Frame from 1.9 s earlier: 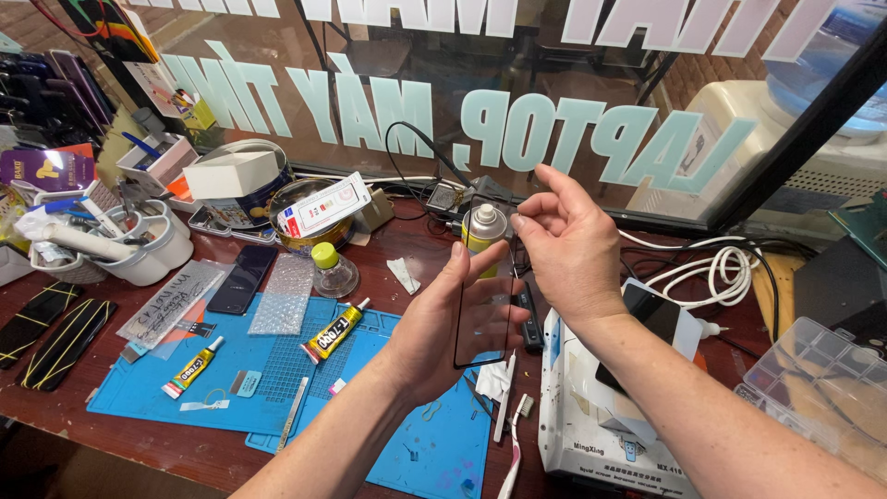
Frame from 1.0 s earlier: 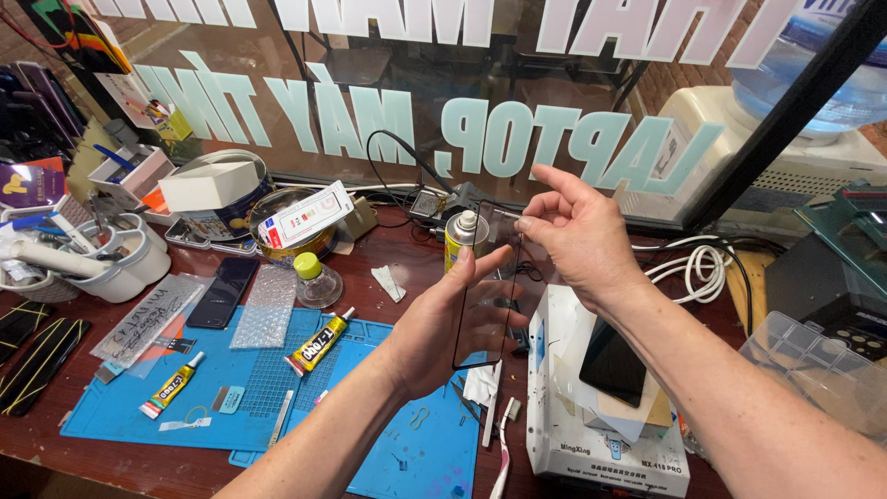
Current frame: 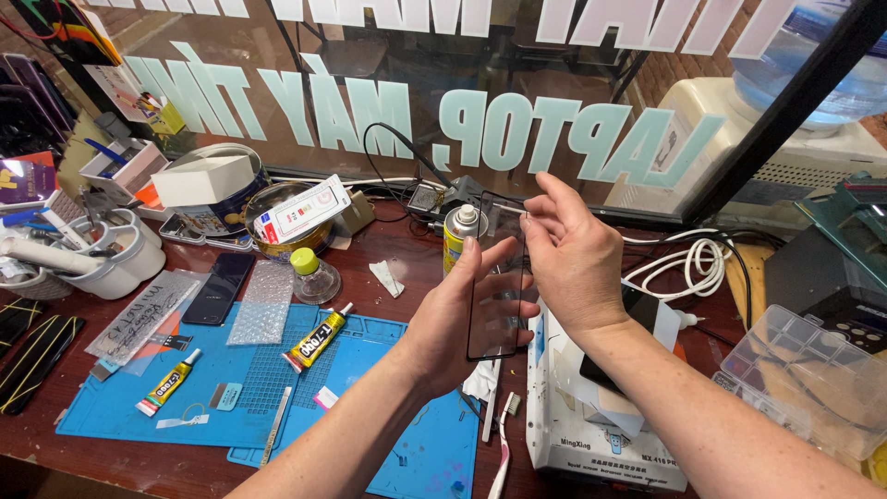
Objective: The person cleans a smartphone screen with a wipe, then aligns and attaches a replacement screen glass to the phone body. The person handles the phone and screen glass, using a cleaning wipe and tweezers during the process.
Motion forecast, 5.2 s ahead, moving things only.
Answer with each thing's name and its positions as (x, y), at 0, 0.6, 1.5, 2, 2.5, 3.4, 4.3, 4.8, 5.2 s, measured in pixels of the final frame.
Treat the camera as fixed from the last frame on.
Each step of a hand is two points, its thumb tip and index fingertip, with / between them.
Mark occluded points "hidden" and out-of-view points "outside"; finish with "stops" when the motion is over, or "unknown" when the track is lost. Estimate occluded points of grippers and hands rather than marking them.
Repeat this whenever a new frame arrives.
clear screen glass with black border: (496, 277) (497, 282) (469, 271) (412, 266) (356, 245) (318, 220) (427, 291) (470, 302) (489, 298)
black phone display panel: (619, 340) (619, 340) (619, 340) (619, 340) (619, 340) (619, 340) (619, 340) (600, 324) (585, 315)
clear protective film: (496, 277) (497, 282) (469, 271) (418, 266) (398, 281) (393, 351) (392, 324) (392, 311) (392, 311)
left hand: (467, 237)/(514, 242) (471, 241)/(517, 247) (439, 237)/(486, 241) (369, 221)/(424, 224) (315, 209)/(366, 215) (297, 176)/(321, 184) (454, 260)/(440, 247) (506, 277)/(485, 259) (517, 284)/(501, 262)
right hand: (526, 219)/(538, 177) (530, 222)/(542, 176) (494, 241)/(493, 210) (444, 255)/(436, 221) (441, 295)/(425, 287) (462, 357)/(458, 345) (621, 311)/(655, 281) (563, 353)/(650, 298) (580, 370)/(664, 311)

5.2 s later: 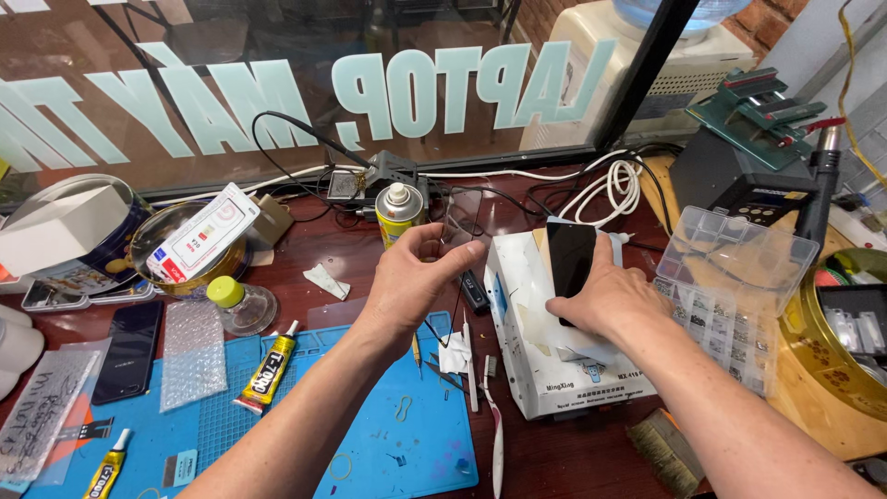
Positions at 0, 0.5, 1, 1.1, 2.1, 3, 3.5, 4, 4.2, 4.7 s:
clear screen glass with black border: (449, 270) (468, 264) (489, 262) (487, 252) (461, 211) (442, 170) (463, 160) (436, 189) (438, 199) (446, 214)
black phone display panel: (571, 266) (579, 264) (605, 257) (621, 234) (578, 204) (547, 220) (581, 243) (607, 226) (641, 210) (654, 208)
left hand: (476, 249)/(449, 230) (496, 248)/(467, 229) (514, 240)/(484, 226) (497, 226)/(488, 220) (478, 204)/(452, 159) (469, 179)/(454, 119) (495, 171)/(498, 109) (459, 181)/(457, 134) (454, 189)/(457, 157) (456, 201)/(460, 175)
right hand: (549, 312)/(607, 235) (561, 314)/(616, 234) (599, 300)/(645, 218) (612, 280)/(659, 188) (583, 270)/(603, 179) (585, 294)/(554, 190) (575, 207)/(523, 231) (631, 193)/(558, 210) (669, 179)/(589, 192) (683, 179)/(604, 193)

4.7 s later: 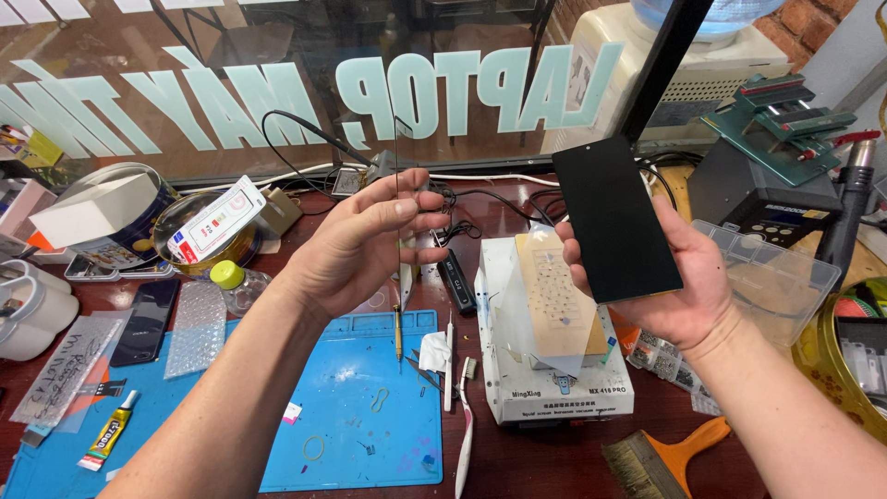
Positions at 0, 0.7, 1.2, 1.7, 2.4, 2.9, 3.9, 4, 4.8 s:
clear screen glass with black border: (403, 215) (414, 215) (417, 218) (418, 220) (427, 268) (413, 293) (317, 322) (316, 321) (330, 309)
black phone display panel: (617, 219) (612, 220) (610, 220) (602, 227) (567, 270) (561, 291) stops
white cleaning wipe: (434, 352) (434, 352) (434, 352) (434, 352) (434, 352) (434, 352) (407, 311) (402, 282) (365, 194)
left hand: (406, 202)/(424, 178) (418, 206)/(432, 181) (422, 207)/(436, 182) (424, 213)/(438, 187) (443, 264)/(430, 229) (434, 281)/(416, 246) (340, 329)/(313, 282) (337, 326)/(311, 280) (351, 316)/(326, 270)
right hand: (660, 191)/(576, 202) (656, 192)/(574, 199) (652, 193)/(571, 199) (637, 202)/(567, 208) (587, 258)/(570, 257) (573, 284)/(592, 270) (422, 300)/(429, 305) (416, 268)/(424, 266) (388, 194)/(384, 190)

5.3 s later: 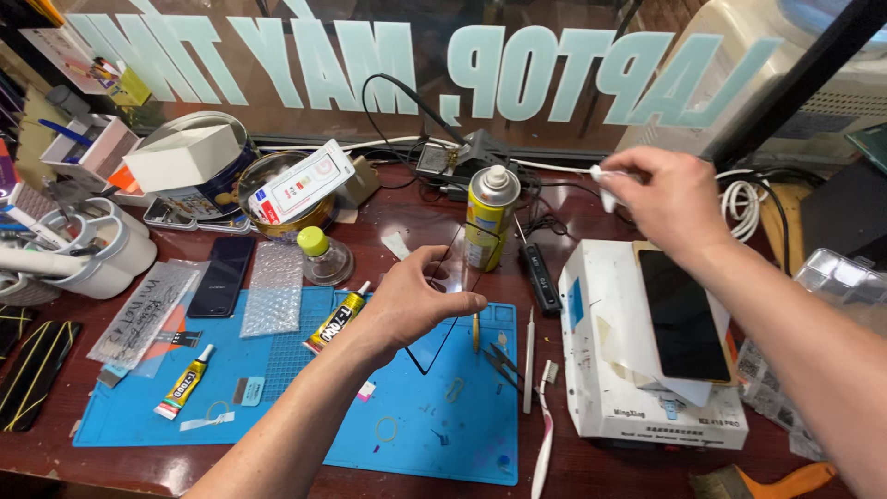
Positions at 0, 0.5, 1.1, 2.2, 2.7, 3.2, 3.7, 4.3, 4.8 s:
clear screen glass with black border: (442, 298) (519, 313) (524, 329) (538, 335) (547, 336) (545, 337) (537, 334) (533, 332) (519, 332)
white cleaning wipe: (604, 183) (674, 270) (658, 267) (715, 332) (724, 371) (691, 339) (694, 333) (705, 358) (660, 265)
left hand: (481, 306)/(449, 252) (563, 321)/(511, 263) (568, 341)/(521, 298) (585, 343)/(521, 282) (598, 344)/(533, 279) (597, 345)/(533, 282) (584, 344)/(524, 283) (579, 343)/(517, 281) (566, 338)/(501, 281)
right hand: (606, 182)/(611, 170) (664, 275)/(656, 268) (651, 271)/(644, 268) (712, 345)/(691, 329) (729, 372)/(705, 359) (695, 347)/(672, 338) (698, 341)/(676, 331) (719, 369)/(691, 356) (662, 274)/(648, 265)

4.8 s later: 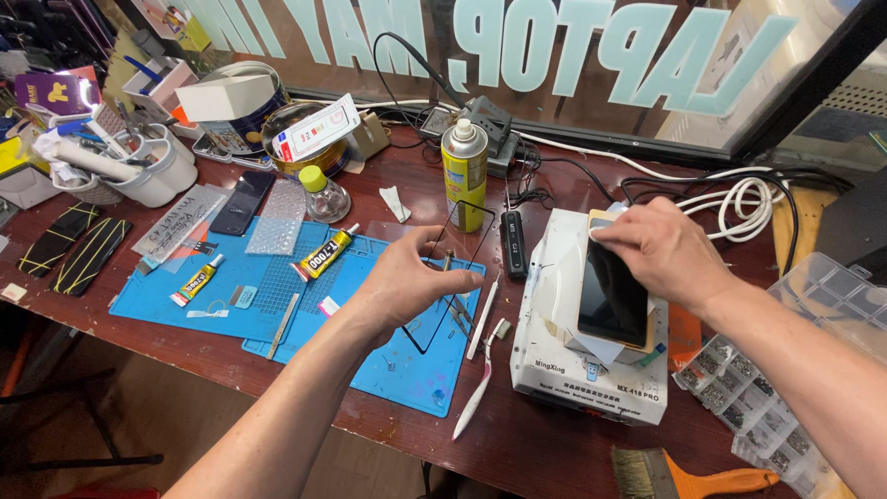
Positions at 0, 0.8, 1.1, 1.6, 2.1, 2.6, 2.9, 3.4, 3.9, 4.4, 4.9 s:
clear screen glass with black border: (446, 277) (442, 276) (447, 276) (452, 276) (451, 273) (464, 275) (476, 277) (472, 276) (473, 273) (461, 250) (442, 238)
white cleaning wipe: (595, 233) (586, 286) (590, 268) (584, 319) (597, 217) (642, 283) (648, 351) (805, 336) (776, 382) stops
left hand: (479, 283)/(444, 233) (472, 285)/(436, 232) (477, 286)/(439, 232) (484, 284)/(454, 234) (483, 281)/(453, 233) (496, 284)/(465, 230) (510, 287)/(477, 231) (510, 287)/(478, 232) (510, 283)/(479, 231) (492, 262)/(474, 209) (464, 256)/(467, 200)
right hand: (609, 249)/(597, 239) (600, 305)/(585, 295) (600, 285)/(587, 275) (608, 339)/(585, 325) (613, 232)/(604, 227) (653, 302)/(637, 286) (659, 367)/(640, 352) (823, 337)/(814, 325) (779, 320)/(801, 292) (569, 326)/(660, 254) (583, 330)/(700, 272)

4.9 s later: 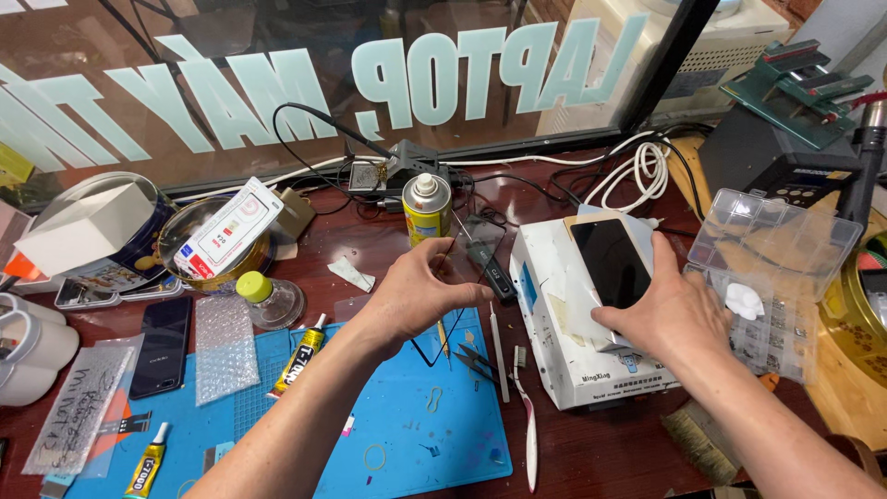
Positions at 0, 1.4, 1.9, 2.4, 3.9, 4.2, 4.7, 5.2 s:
clear screen glass with black border: (446, 288) (465, 220) (459, 212) (482, 173) (420, 244) (420, 249) (436, 261) (478, 265)
black phone display panel: (614, 266) (552, 259) (546, 266) (566, 275) (589, 235) (585, 243) (609, 264) (532, 244)
left hand: (486, 298)/(448, 242) (488, 216)/(471, 156) (480, 215)/(469, 153) (502, 212)/(501, 130) (353, 187)/(419, 175) (346, 190)/(410, 177) (362, 195)/(413, 176) (415, 220)/(450, 197)
right hand: (595, 319)/(660, 234) (597, 333)/(588, 220) (611, 314)/(561, 233) (562, 245)/(525, 269) (607, 222)/(565, 225) (598, 243)/(567, 221) (594, 257)/(572, 223) (528, 288)/(550, 200)

